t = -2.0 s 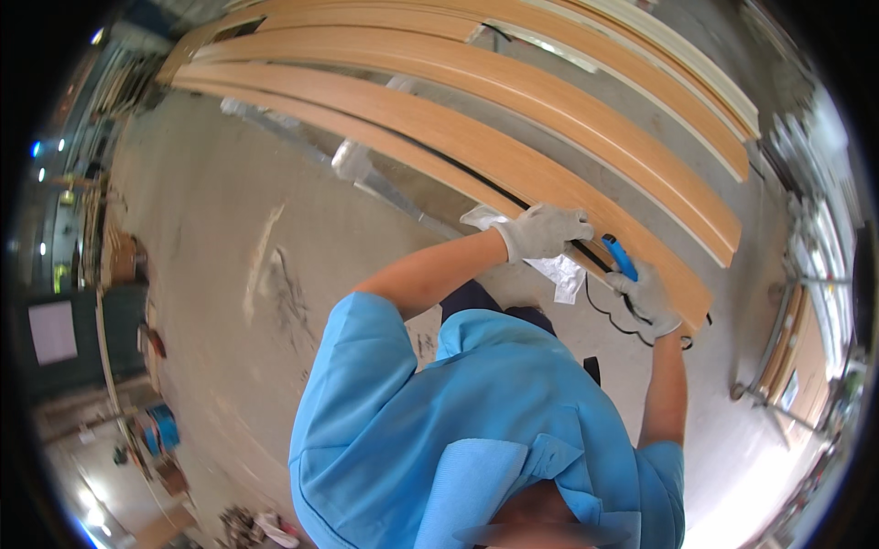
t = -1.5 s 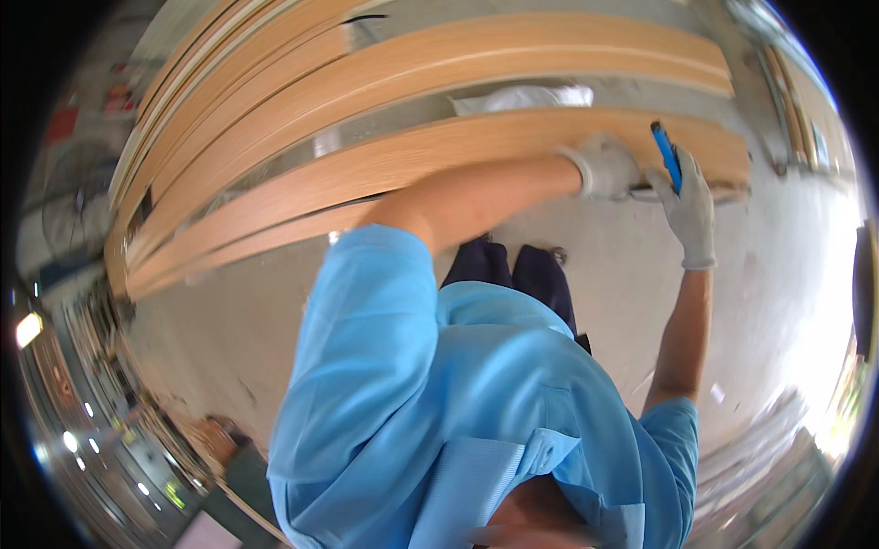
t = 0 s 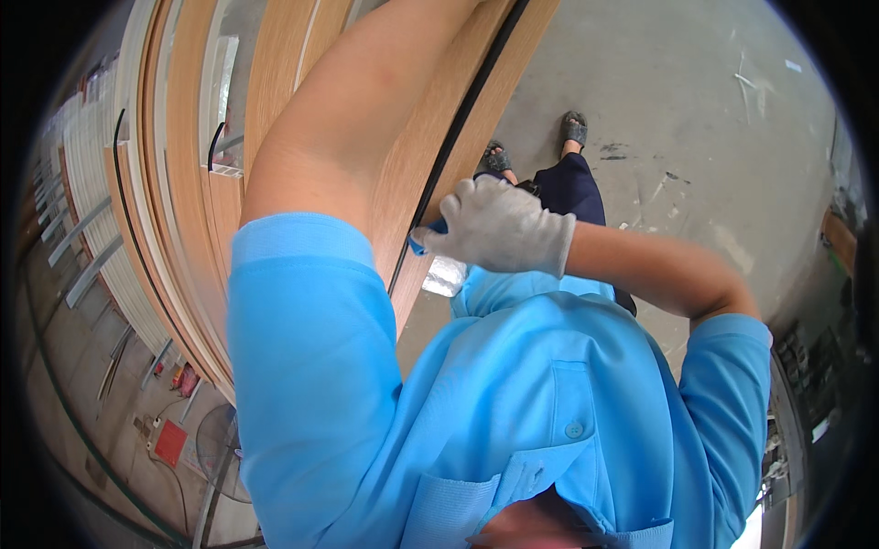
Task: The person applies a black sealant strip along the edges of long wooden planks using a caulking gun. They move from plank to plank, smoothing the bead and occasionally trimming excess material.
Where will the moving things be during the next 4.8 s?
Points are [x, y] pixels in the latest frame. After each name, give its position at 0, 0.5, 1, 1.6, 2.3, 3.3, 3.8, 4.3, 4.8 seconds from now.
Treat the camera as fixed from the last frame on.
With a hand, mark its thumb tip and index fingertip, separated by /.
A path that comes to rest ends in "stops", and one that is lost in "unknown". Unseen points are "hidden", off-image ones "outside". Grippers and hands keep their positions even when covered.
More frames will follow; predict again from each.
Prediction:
blue utility knife: [429, 236] outside [481, 112] [521, 14] outside hidden hidden hidden hidden
black rubber seal strip: [431, 185] [427, 194] [435, 176] [480, 65] [496, 28] outside outside outside outside
right hand: [466, 238]/[435, 230] [556, 37]/[515, 3] [523, 112]/[495, 105] [561, 23]/[527, 9] outside unknown

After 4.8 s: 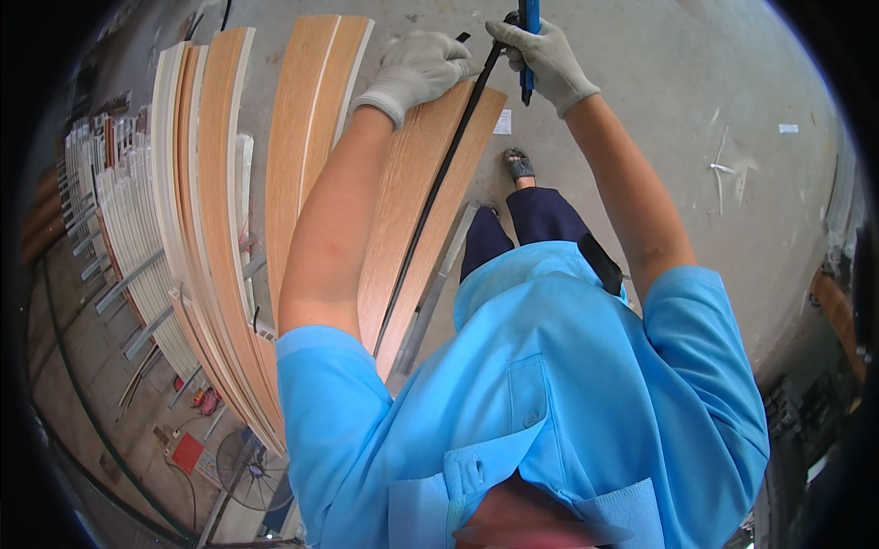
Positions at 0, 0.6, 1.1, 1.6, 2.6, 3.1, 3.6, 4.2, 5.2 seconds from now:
blue utility knife: [529, 41] [528, 39] [522, 38] [472, 139] [392, 325] [431, 246] [472, 141] [500, 43] [475, 139]
black rubber seal strip: [409, 258] [406, 264] [408, 266] [402, 291] [432, 242] [428, 277] [427, 282] [411, 269] [411, 269]
left hand: [476, 62]/[462, 57] [475, 69]/[461, 72] [474, 68]/[463, 67] [467, 46]/[446, 35] [414, 69]/[396, 60] [421, 92]/[412, 92] [418, 105]/[398, 96] [411, 98]/[401, 83] [366, 231]/[369, 210]
right hand: [490, 27]/[500, 37] [494, 1]/[509, 6] outside/[496, 3] [417, 16]/[431, 19] [404, 335]/[395, 326] [443, 251]/[439, 231] [484, 145]/[461, 126] [523, 51]/[493, 23] [481, 150]/[473, 125]

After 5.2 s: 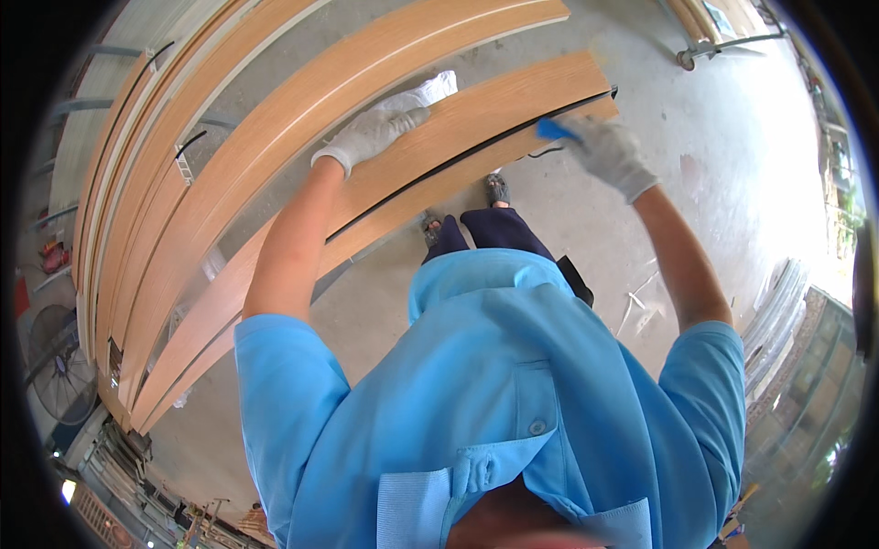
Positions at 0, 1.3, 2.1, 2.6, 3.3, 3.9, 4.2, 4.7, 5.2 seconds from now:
blue utility knife: [558, 130] [644, 123] [638, 111] [633, 118] [630, 122] [627, 118] [623, 121] [621, 124] [608, 99]
black rubber seal strip: [354, 220] [309, 270] [281, 287] [303, 271] [302, 278] [287, 279] [265, 300] [258, 307] [526, 131]
left hand: [433, 117]/[414, 118] [438, 200]/[419, 141] [380, 218]/[371, 167] [419, 190]/[425, 147] [482, 160]/[495, 129] [523, 138]/[537, 110] [537, 132]/[551, 105] [530, 132]/[547, 102] [530, 130]/[548, 93]
right hand: [560, 139]/[561, 122] [628, 100]/[624, 102] [625, 90]/[618, 91] [623, 93]/[617, 99] [619, 97]/[611, 104] [616, 92]/[611, 106] [613, 93]/[606, 102] [606, 88]/[610, 108] [591, 73]/[594, 84]

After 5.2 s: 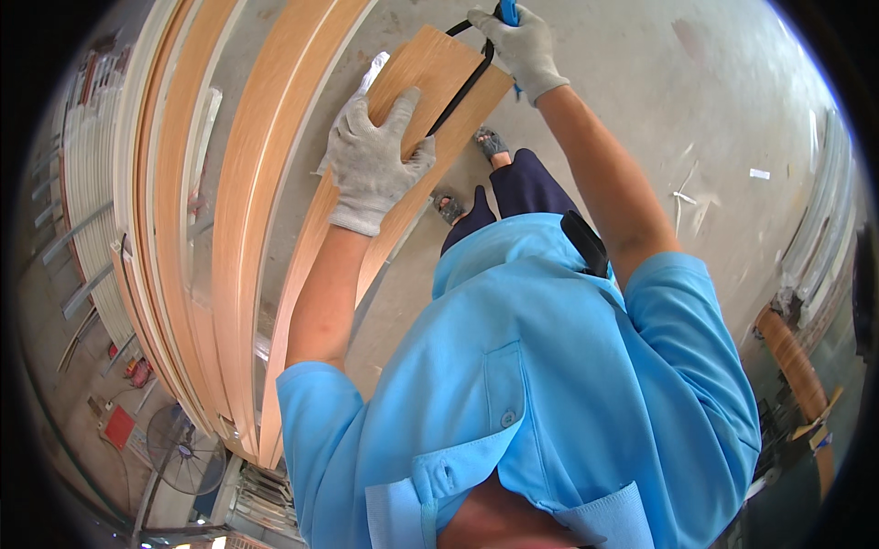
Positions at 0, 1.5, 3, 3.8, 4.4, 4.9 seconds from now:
blue utility knife: [511, 30] outside [393, 198] [566, 17] [566, 3] [607, 35]
black rubber seal strip: [446, 113] [485, 32] [311, 308] [332, 277] stops
left hand: [425, 138]/[416, 89] [470, 78]/[455, 56] [353, 159]/[342, 136] [424, 103]/[388, 57] [540, 72]/[494, 35] [577, 49]/[567, 44]
right hand: [470, 13]/[484, 23] outside [423, 202]/[400, 195] [535, 7]/[547, 23] outside [636, 35]/[597, 28]

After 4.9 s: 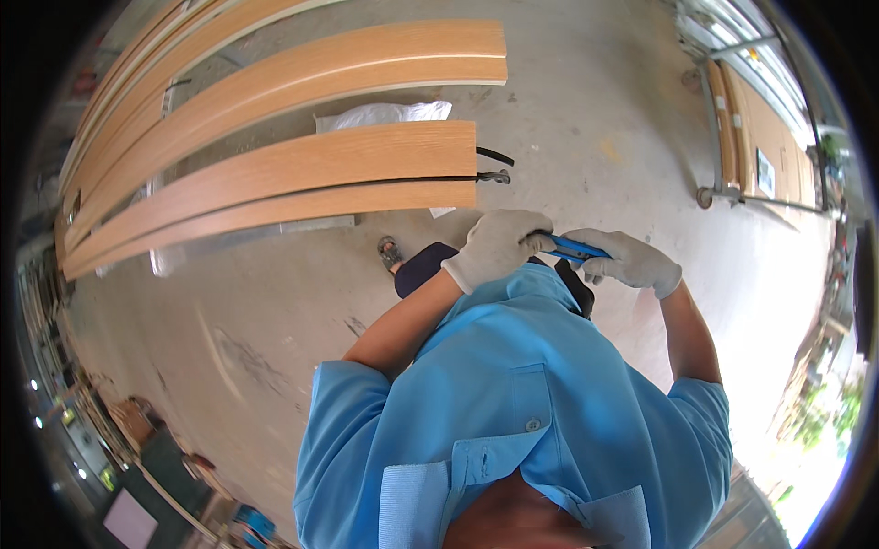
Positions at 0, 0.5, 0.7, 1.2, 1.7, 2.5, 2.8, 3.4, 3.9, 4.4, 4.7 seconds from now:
blue utility knife: [570, 248] [563, 184] [546, 188] [625, 166] [612, 128] [656, 68] outside [85, 203] [159, 162] [178, 138] [163, 150]
black rubber seal strip: [254, 199] [278, 195] [276, 197] [169, 231] stops
long black rubber strip: hidden hidden hidden [437, 247] [438, 233] [576, 129] [395, 60] [134, 186] [129, 218] [88, 233] [47, 253]
left hand: [540, 238]/[539, 229] [516, 200]/[509, 198] [512, 212]/[508, 221] [518, 244]/[509, 237] [420, 250]/[405, 235] [348, 255]/[332, 216] [279, 211]/[267, 184] [152, 209]/[147, 198] [94, 247]/[97, 238] [45, 251]/[50, 252] unknown
right hand: [588, 266]/[570, 239] [586, 207]/[573, 187] [573, 200]/[560, 181] [627, 165]/[622, 154] [609, 140]/[606, 148] [610, 74]/[632, 64] outside [97, 237]/[106, 213] [148, 159]/[164, 160] [171, 136]/[181, 132] [155, 158]/[167, 148]

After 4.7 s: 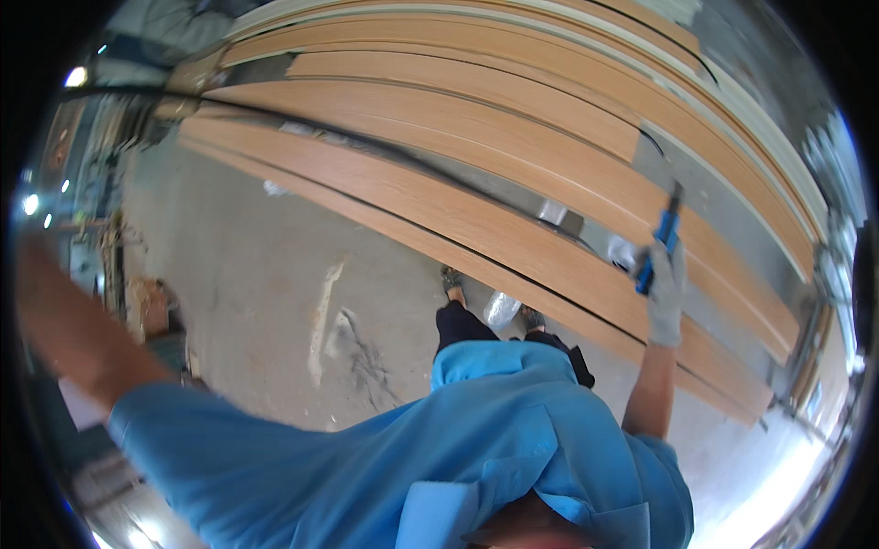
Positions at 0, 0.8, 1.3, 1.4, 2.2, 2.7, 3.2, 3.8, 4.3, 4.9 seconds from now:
blue utility knife: [661, 240] [778, 201] hidden hidden [573, 229] [585, 221] [558, 136] [553, 136] stops
long black rubber strip: [391, 154] [521, 25] [457, 378] [473, 256] [415, 165] [411, 161] [399, 154] [410, 167] [410, 167] hidden
long wooden plank with raised ridge: [494, 141] [494, 141] [494, 141] [494, 141] [494, 141] [494, 141] [432, 128] [430, 122] [438, 133] [475, 150]
left hand: [75, 173]/[83, 170] [324, 16]/[357, 20] [406, 27]/[442, 47] [361, 44]/[392, 54] [323, 119]/[322, 123] [315, 108]/[325, 109] [311, 132]/[318, 125] [348, 115]/[358, 119] [354, 116]/[366, 132] [379, 103]/[356, 117]

